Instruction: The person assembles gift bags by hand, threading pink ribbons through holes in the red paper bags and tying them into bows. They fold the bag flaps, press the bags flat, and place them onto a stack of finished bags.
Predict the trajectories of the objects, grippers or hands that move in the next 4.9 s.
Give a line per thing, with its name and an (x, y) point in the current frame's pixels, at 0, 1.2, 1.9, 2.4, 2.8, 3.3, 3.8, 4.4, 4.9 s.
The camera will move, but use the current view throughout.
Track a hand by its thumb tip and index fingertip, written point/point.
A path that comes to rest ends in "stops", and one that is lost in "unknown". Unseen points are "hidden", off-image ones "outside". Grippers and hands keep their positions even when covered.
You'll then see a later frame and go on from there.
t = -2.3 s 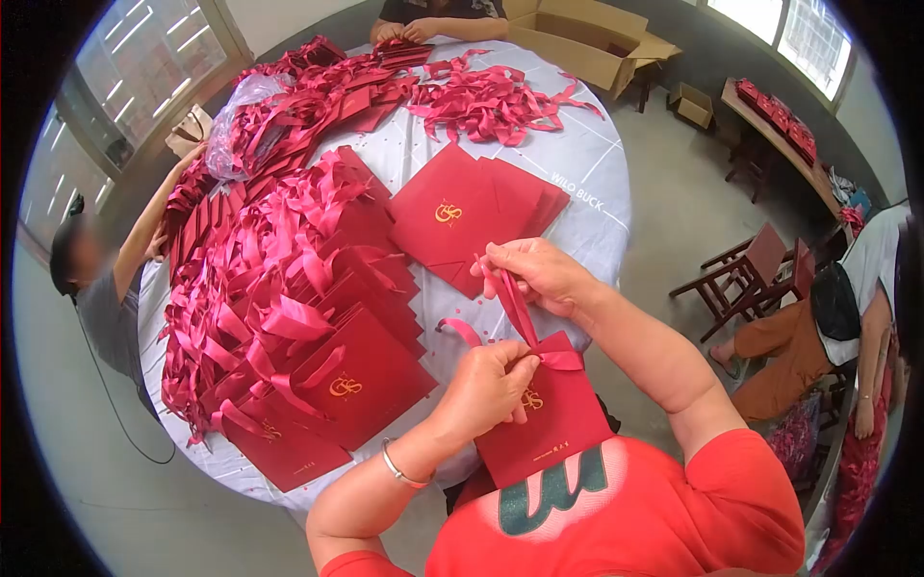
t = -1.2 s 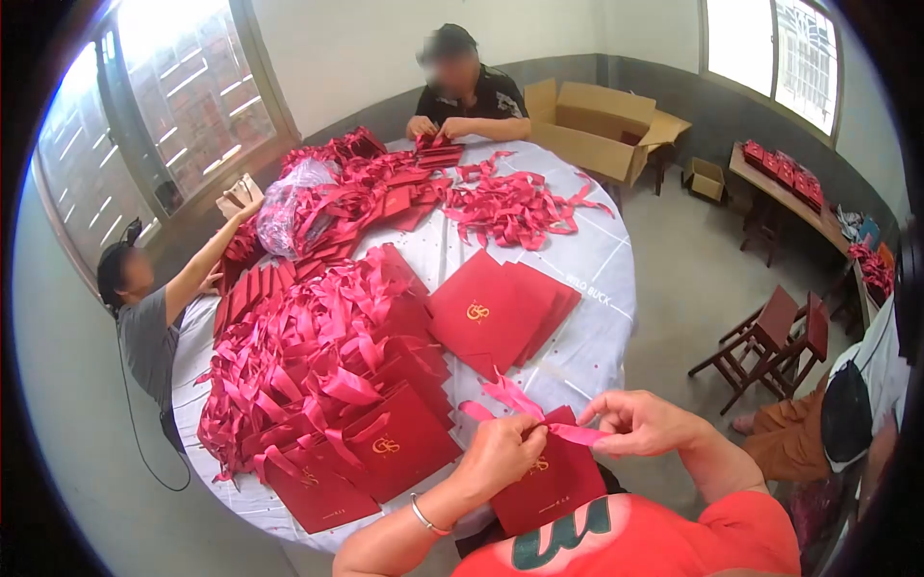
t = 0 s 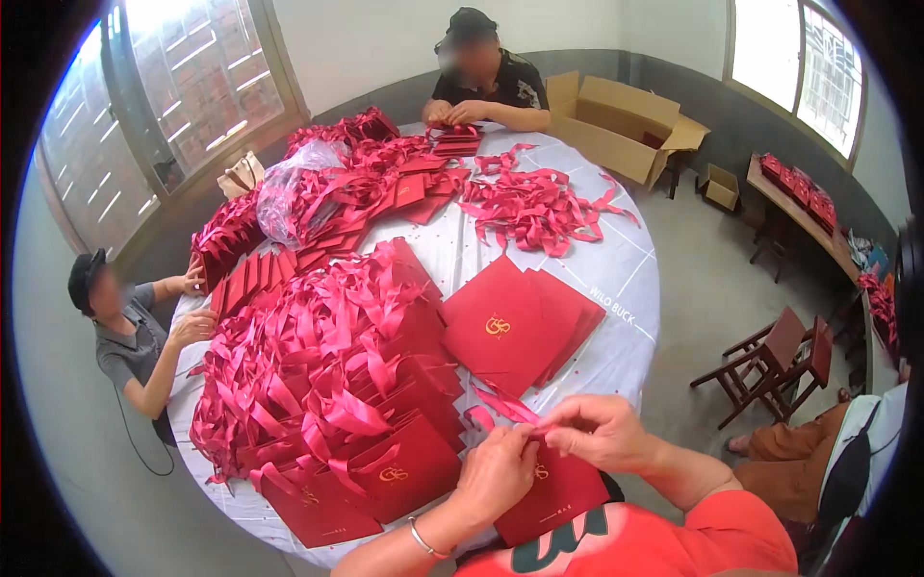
red paper gift bag with gold logo: (549, 483) (545, 466) (543, 469) (545, 471) (545, 472) (544, 474) (540, 479) (548, 478) (568, 465)
pink satin ribbon: (537, 430) (560, 372) (549, 408) (570, 407) (576, 406) (564, 410) (561, 417) (538, 423) (552, 408)
left hand: (537, 443)/(530, 430) (529, 435)/(520, 419) (527, 438)/(517, 423) (526, 440)/(516, 425) (525, 439)/(515, 423) (526, 440)/(516, 425) (526, 438)/(519, 431) (524, 433)/(526, 422) (518, 439)/(529, 434)
right hand: (550, 435)/(540, 425) (589, 336)/(588, 328) (616, 357)/(586, 369) (600, 396)/(598, 373) (597, 369)/(603, 360) (600, 365)/(592, 343) (610, 382)/(631, 362) (552, 436)/(551, 430) (577, 419)/(578, 411)

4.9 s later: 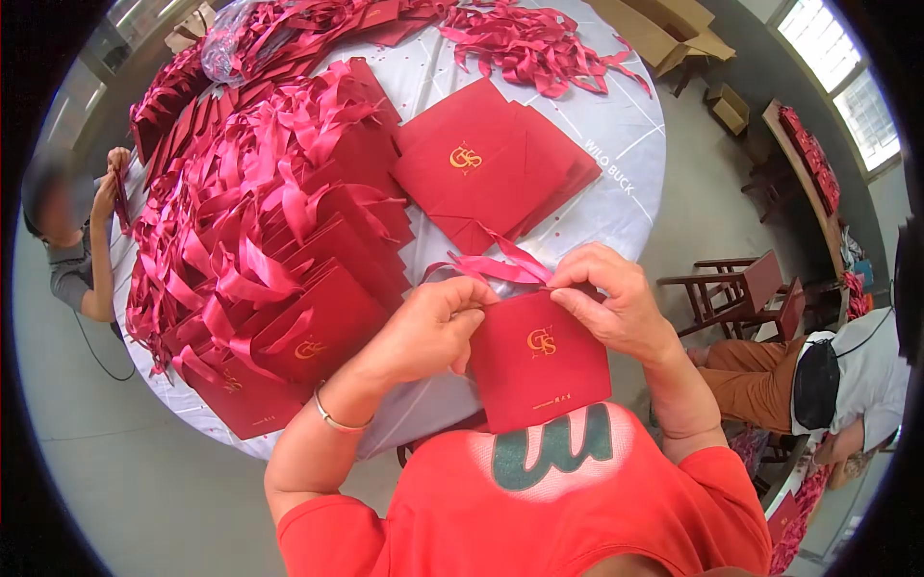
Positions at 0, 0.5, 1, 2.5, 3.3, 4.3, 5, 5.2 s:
red paper gift bag with gold logo: (539, 358) (530, 365) (528, 368) (532, 375) (527, 385) (523, 388) (506, 392) (505, 399)
pink satin ribbon: (527, 277) (511, 284) (506, 285) (510, 289) (503, 302) (508, 311) (475, 300) (474, 302)
left hand: (478, 312)/(492, 306) (484, 319)/(493, 320) (486, 319)/(492, 324) (494, 325)/(505, 323) (486, 345)/(504, 338) (494, 340)/(503, 336) (475, 345)/(496, 342) (478, 350)/(502, 340)
right hand: (557, 298)/(562, 288) (535, 330)/(529, 320) (531, 326)/(526, 319) (537, 310)/(541, 301) (522, 320)/(522, 310) (528, 347)/(521, 345) (501, 351)/(504, 345) (496, 349)/(500, 343)

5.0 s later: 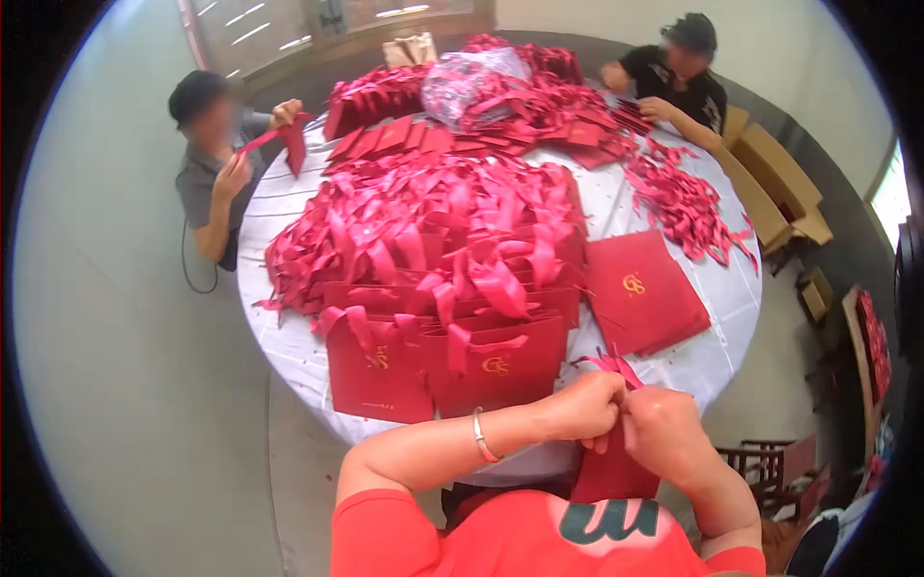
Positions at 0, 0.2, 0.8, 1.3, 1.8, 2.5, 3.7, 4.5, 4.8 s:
red paper gift bag with gold logo: (618, 450) (613, 456) (620, 453) (618, 452) (622, 447) (620, 447) (646, 453) stops
pink satin ribbon: (624, 378) (623, 379) (657, 435) (653, 439) (654, 436) (648, 443) (651, 427) (646, 423) (646, 422)
left hand: (610, 410)/(623, 413) (609, 415)/(625, 414) (622, 419)/(623, 412) (618, 423)/(621, 417) (622, 416)/(625, 403) (620, 418)/(629, 406) (631, 422)/(624, 406) (637, 369)/(642, 375) (633, 356)/(642, 361)
right hand: (629, 418)/(632, 414) (627, 415)/(634, 410) (635, 406)/(629, 399) (634, 416)/(629, 397) (632, 406)/(638, 384) (630, 406)/(627, 397) (678, 424)/(685, 415) (661, 431)/(669, 419) (663, 429)/(669, 420)

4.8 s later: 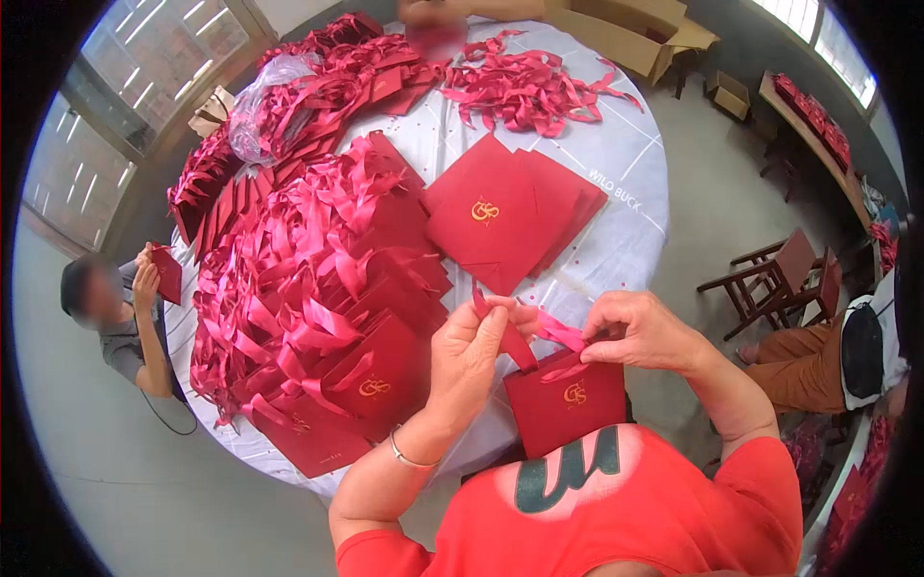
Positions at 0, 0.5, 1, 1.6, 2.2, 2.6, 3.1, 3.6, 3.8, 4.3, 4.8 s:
red paper gift bag with gold logo: (566, 400) (575, 402) (567, 398) (565, 390) (574, 386) (576, 385) (575, 390) (578, 394) (577, 398) (585, 410) (582, 416)
pink satin ribbon: (557, 362) (564, 361) (538, 336) (537, 351) (567, 358) (566, 357) (573, 369) (578, 366) (578, 367) (588, 383) (583, 384)
left hand: (493, 306)/(512, 302) (545, 349)/(557, 343) (523, 329)/(550, 337) (526, 374)/(546, 326) (524, 375)/(547, 323) (524, 374)/(548, 323) (545, 377)/(560, 334) (564, 388)/(578, 353) (563, 391)/(578, 355) (570, 400)/(589, 364) (561, 400)/(585, 365)
right hand: (589, 355)/(593, 339) (590, 356)/(596, 345) (550, 385)/(552, 373) (553, 371)/(563, 360) (610, 340)/(610, 325) (599, 350)/(596, 333) (584, 331)/(597, 328) (593, 304)/(604, 310) (588, 307)/(598, 314) (586, 329)/(584, 327) (606, 273)/(589, 281)

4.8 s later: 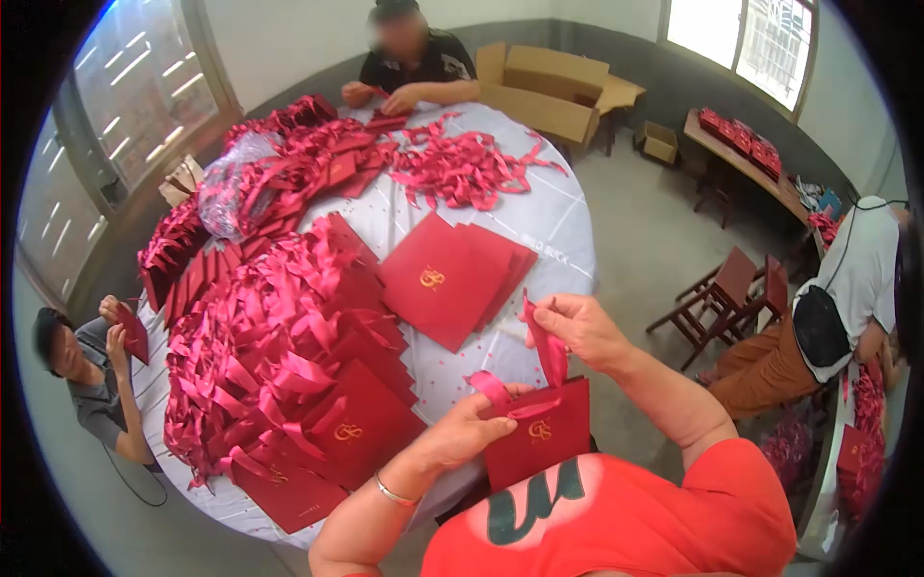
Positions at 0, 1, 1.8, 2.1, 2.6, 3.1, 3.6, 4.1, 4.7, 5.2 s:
red paper gift bag with gold logo: (537, 434) (512, 422) (511, 419) (512, 413) (513, 422) (479, 389) (240, 511) (275, 511) (264, 463) (270, 470)
pink satin ribbon: (533, 407) (489, 377) (488, 377) (498, 376) (499, 380) (485, 374) (208, 498) (242, 502) (231, 440) (240, 447)
left hand: (516, 423)/(532, 392) (485, 394)/(497, 365) (487, 398)/(497, 366) (487, 398)/(501, 366) (490, 403)/(507, 369) (466, 388)/(472, 347) (187, 537)/(167, 518) (324, 508)/(250, 516) (297, 476)/(225, 473) (323, 495)/(234, 473)
right hand: (536, 310)/(524, 320) (513, 386)/(510, 369) (511, 386)/(515, 379) (531, 332)/(542, 340) (509, 336)/(521, 346) (520, 346)/(514, 330) (232, 460)/(233, 442) (285, 488)/(262, 470) (380, 502)/(352, 488) (375, 544)/(370, 537)

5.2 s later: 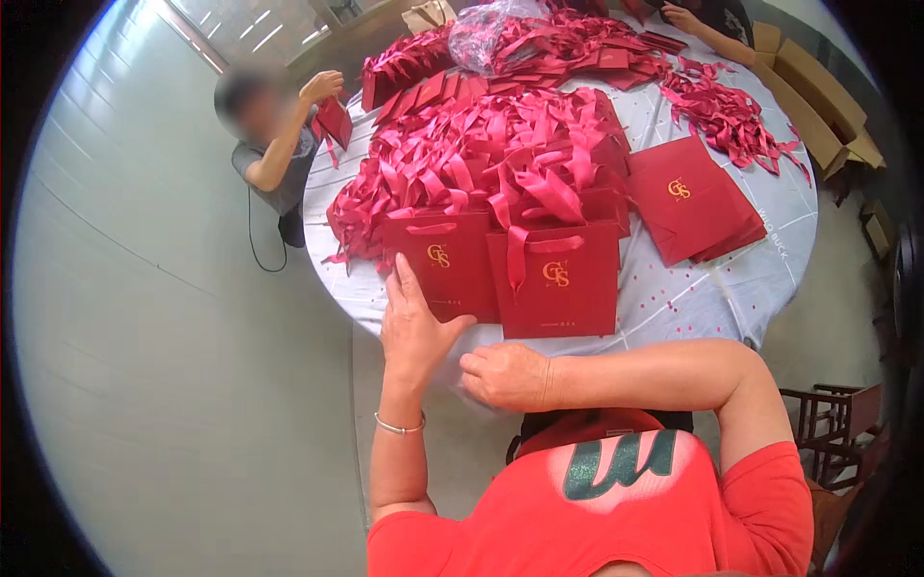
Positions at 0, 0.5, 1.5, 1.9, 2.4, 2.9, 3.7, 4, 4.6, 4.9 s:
red paper gift bag with gold logo: (683, 196) (683, 196) (683, 196) (683, 196) (688, 199) (692, 313) (677, 347) (673, 341) (666, 333) (669, 341)
pink satin ribbon: hidden hidden hidden hidden hidden hidden hidden hidden (679, 94) (755, 67)
left hand: (468, 319)/(397, 255) (467, 308)/(400, 242) (469, 336)/(420, 281) (587, 322)/(586, 307) (675, 310)/(675, 286) (685, 289)/(688, 253) (690, 301)/(685, 288) (687, 300)/(682, 285) (684, 295)/(676, 280) (688, 304)/(680, 289)
right hand: (481, 392)/(481, 382) (475, 394)/(484, 384) (583, 349)/(596, 335) (675, 292)/(686, 275) (699, 261)/(706, 199) (701, 365)/(714, 321) (742, 248)/(749, 235) (718, 145)/(715, 141) (688, 108)/(688, 105) (780, 81)/(773, 59)

